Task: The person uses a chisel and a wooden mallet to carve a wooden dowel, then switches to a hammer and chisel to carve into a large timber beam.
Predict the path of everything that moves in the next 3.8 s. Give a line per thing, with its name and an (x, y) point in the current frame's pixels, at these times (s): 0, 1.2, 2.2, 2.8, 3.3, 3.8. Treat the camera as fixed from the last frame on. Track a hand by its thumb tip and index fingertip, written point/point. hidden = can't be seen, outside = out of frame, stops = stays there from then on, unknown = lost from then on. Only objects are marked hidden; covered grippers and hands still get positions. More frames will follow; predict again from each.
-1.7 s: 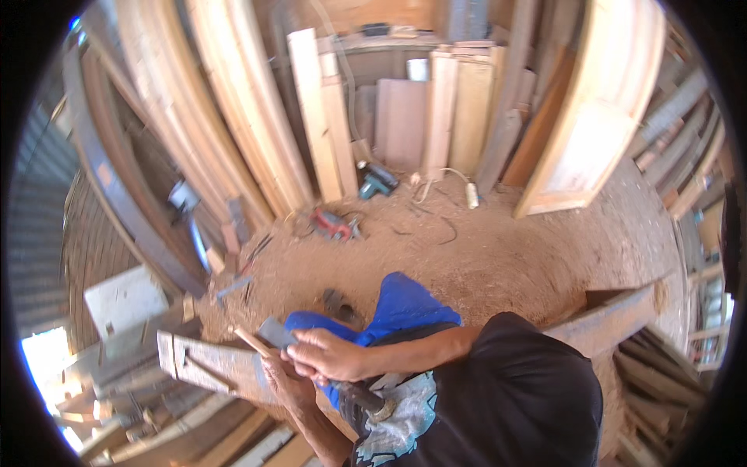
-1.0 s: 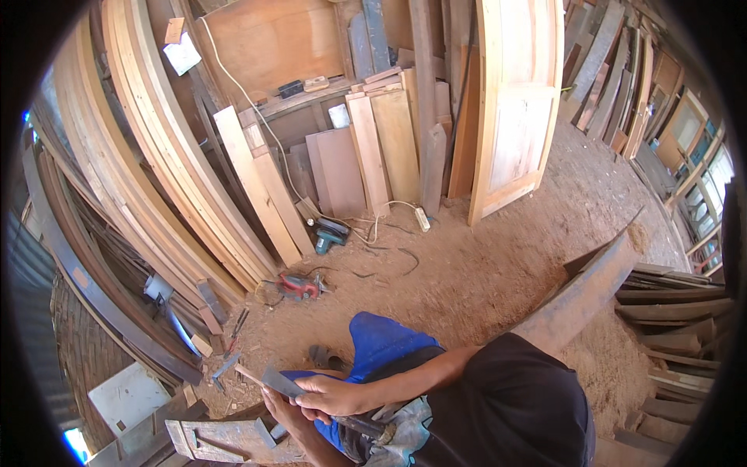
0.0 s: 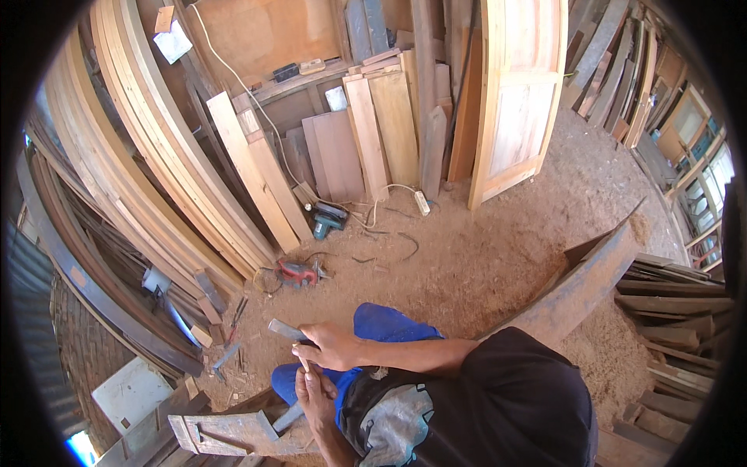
wide chisel with dark handle: (317, 348) (326, 421) (314, 417) (324, 417) (316, 390) (315, 421)
thin wooden dowel: (305, 362) (265, 384) (263, 369) (276, 384) (263, 401) (304, 404)
left hand: (306, 374)/(318, 371) (288, 399)/(284, 387) (267, 385)/(281, 377) (284, 404)/(301, 403) (263, 412)/(279, 403) (303, 421)/(325, 420)
right hand: (297, 351)/(307, 343) (290, 406)/(296, 415) (281, 400)/(284, 408) (296, 405)/(300, 412) (285, 367)/(286, 371) (289, 405)/(293, 411)

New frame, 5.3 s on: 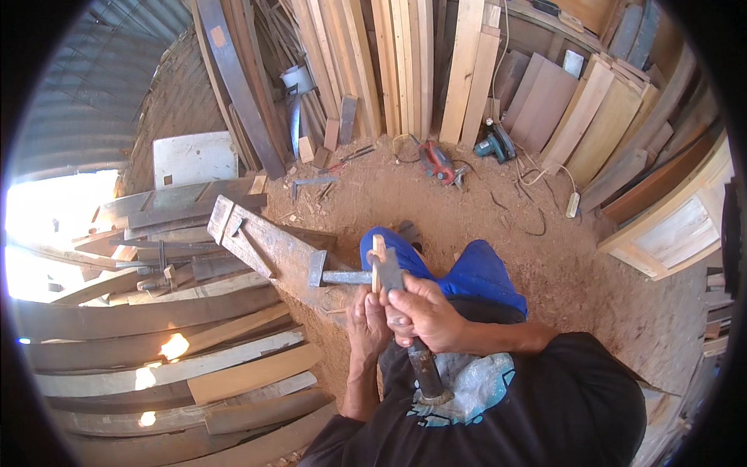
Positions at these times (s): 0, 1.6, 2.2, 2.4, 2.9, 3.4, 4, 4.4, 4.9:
wide chisel with dark handle: (409, 327) (441, 304) (391, 322) (401, 328) (430, 262) (387, 324) (420, 287) (389, 332) (432, 277)
thin wooden dowel: (377, 264) (402, 318) (365, 250) (371, 268) (394, 261) (355, 248) (351, 280) (354, 261) (342, 286)
left hand: (371, 293)/(382, 299) (389, 328)/(397, 335) (356, 266)/(371, 264) (371, 299)/(381, 303) (392, 281)/(398, 278) (349, 265)/(367, 264) (345, 287)/(366, 286) (350, 280)/(362, 278) (347, 300)/(363, 295)
right hand: (394, 293)/(386, 301) (435, 268)/(426, 281) (377, 283)/(371, 293) (387, 294)/(382, 302) (405, 242)/(403, 242) (373, 280)/(364, 287) (411, 248)/(403, 254) (367, 300)/(362, 308) (427, 244)/(414, 241)

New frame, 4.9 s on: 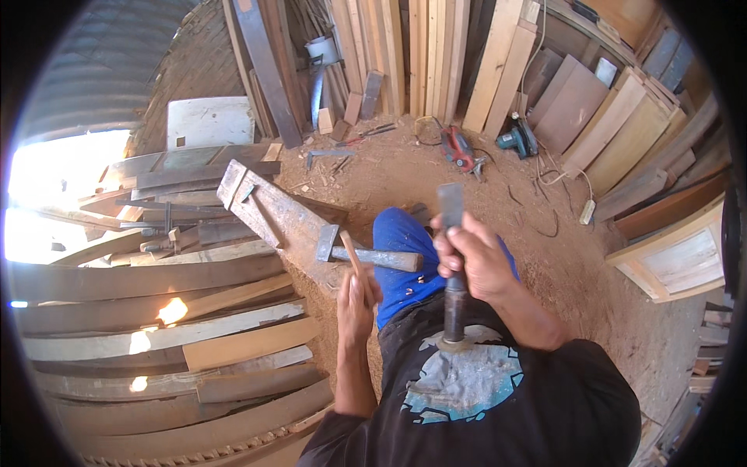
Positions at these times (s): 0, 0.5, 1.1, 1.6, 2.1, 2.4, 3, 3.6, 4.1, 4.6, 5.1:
wide chisel with dark handle: (453, 266) (401, 290) (432, 301) (387, 313) (446, 283) (377, 316) (441, 283) (414, 312) (417, 251) (384, 320) (442, 301)
thin wooden dowel: (356, 264) (359, 223) (412, 286) (355, 212) (376, 290) (347, 214) (373, 288) (387, 278) (385, 264) (354, 211) (401, 292)
left hand: (359, 278)/(376, 275) (350, 239)/(372, 240) (386, 298)/(395, 305) (340, 238)/(367, 245) (367, 304)/(389, 313) (336, 248)/(348, 240) (366, 301)/(388, 311) (376, 288)/(388, 297) (364, 273)/(396, 285) (343, 237)/(366, 246) (380, 307)/(387, 318)
right hand: (452, 232)/(439, 226) (387, 250)/(379, 254) (425, 271)/(416, 277) (367, 279)/(363, 287) (444, 251)/(436, 259) (358, 278)/(355, 287) (436, 239)/(430, 248) (414, 281)/(408, 290) (390, 234)/(388, 239) (368, 281)/(362, 288) (431, 266)/(424, 276)

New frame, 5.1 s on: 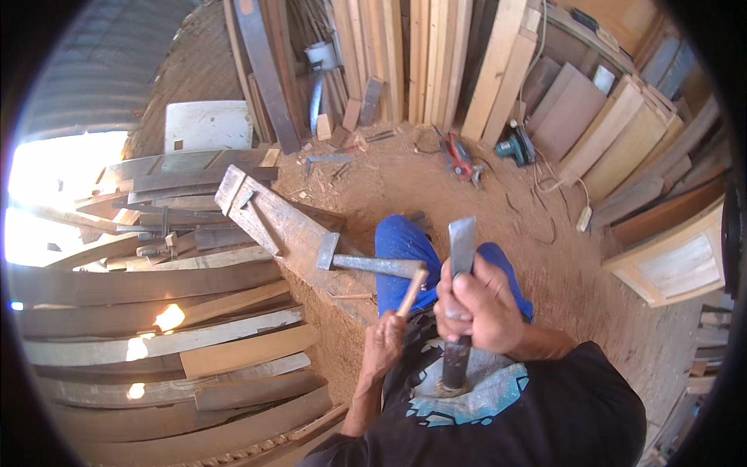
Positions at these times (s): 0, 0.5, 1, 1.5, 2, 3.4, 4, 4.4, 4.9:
wide chisel with dark handle: (459, 307) (405, 326) (429, 262) (432, 256) (429, 311) (402, 322) (421, 303) (466, 307) (407, 322)
thin wooden dowel: (410, 298) (380, 231) (392, 269) (395, 259) (402, 307) (374, 237) (372, 241) (412, 307) (377, 237)
left hand: (388, 312)/(394, 323) (371, 275)/(374, 268) (372, 286)/(400, 302) (382, 265)/(403, 275) (382, 302)/(390, 315) (363, 260)/(378, 256) (366, 263)/(384, 267) (399, 308)/(407, 313) (369, 258)/(381, 256)
right hand: (449, 273)/(442, 282) (384, 290)/(380, 302) (409, 237)/(398, 232) (426, 219)/(414, 219) (413, 284)/(405, 292) (383, 282)/(380, 295) (411, 253)/(405, 269) (458, 274)/(448, 289) (388, 284)/(385, 298)

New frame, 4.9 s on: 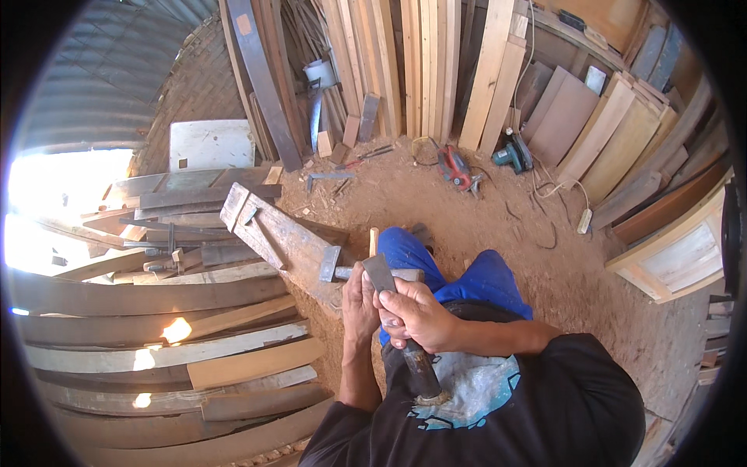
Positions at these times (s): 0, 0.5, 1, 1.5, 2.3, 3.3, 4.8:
wide chisel with dark handle: (403, 328) (459, 276) (443, 255) (436, 251) (442, 314) (417, 323) (440, 296)
thin wooden dowel: (373, 250) (387, 301) (404, 269) (397, 254) (379, 296) (388, 272) (380, 294)
left hand: (366, 270)/(378, 268) (389, 311)/(397, 310) (404, 286)/(410, 277) (387, 277)/(407, 286) (371, 314)/(385, 326) (380, 299)/(394, 310) (374, 310)/(393, 322)
right hand: (384, 293)/(381, 306) (450, 250)/(445, 257) (416, 241)/(420, 240) (417, 225)/(414, 227) (434, 275)/(427, 284) (406, 288)/(401, 297) (437, 266)/(431, 277)

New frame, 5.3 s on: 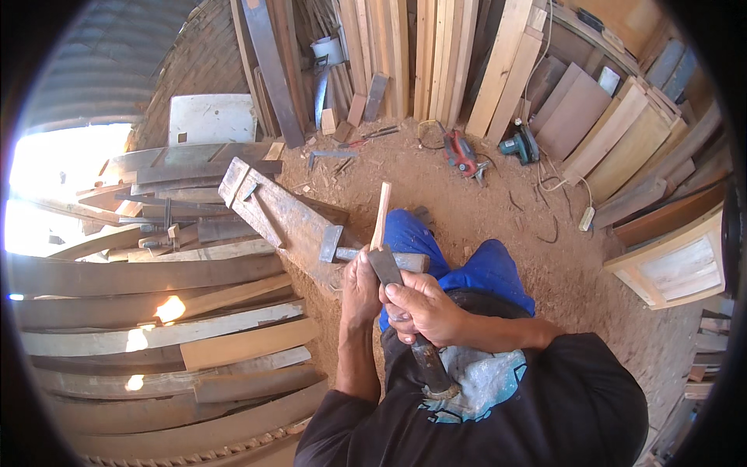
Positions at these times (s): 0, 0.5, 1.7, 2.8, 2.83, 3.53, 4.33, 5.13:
wide chisel with dark handle: (411, 321) (488, 287) (463, 293) (446, 252) (446, 251) (404, 318) (407, 326) (437, 286)
thin wooden dowel: (381, 218) (405, 295) (427, 276) (411, 248) (412, 248) (383, 210) (379, 216) (381, 246)
left hand: (359, 249)/(387, 254) (387, 309)/(398, 326) (399, 285)/(404, 301) (398, 272)/(401, 275) (401, 270)/(403, 272) (365, 234)/(389, 247) (358, 243)/(379, 252) (367, 270)/(387, 276)
right hand: (389, 286)/(387, 301) (480, 253)/(472, 267) (459, 269)/(449, 278) (429, 224)/(427, 224) (423, 226)/(422, 225) (386, 278)/(379, 287) (385, 289)/(380, 301) (428, 241)/(421, 253)

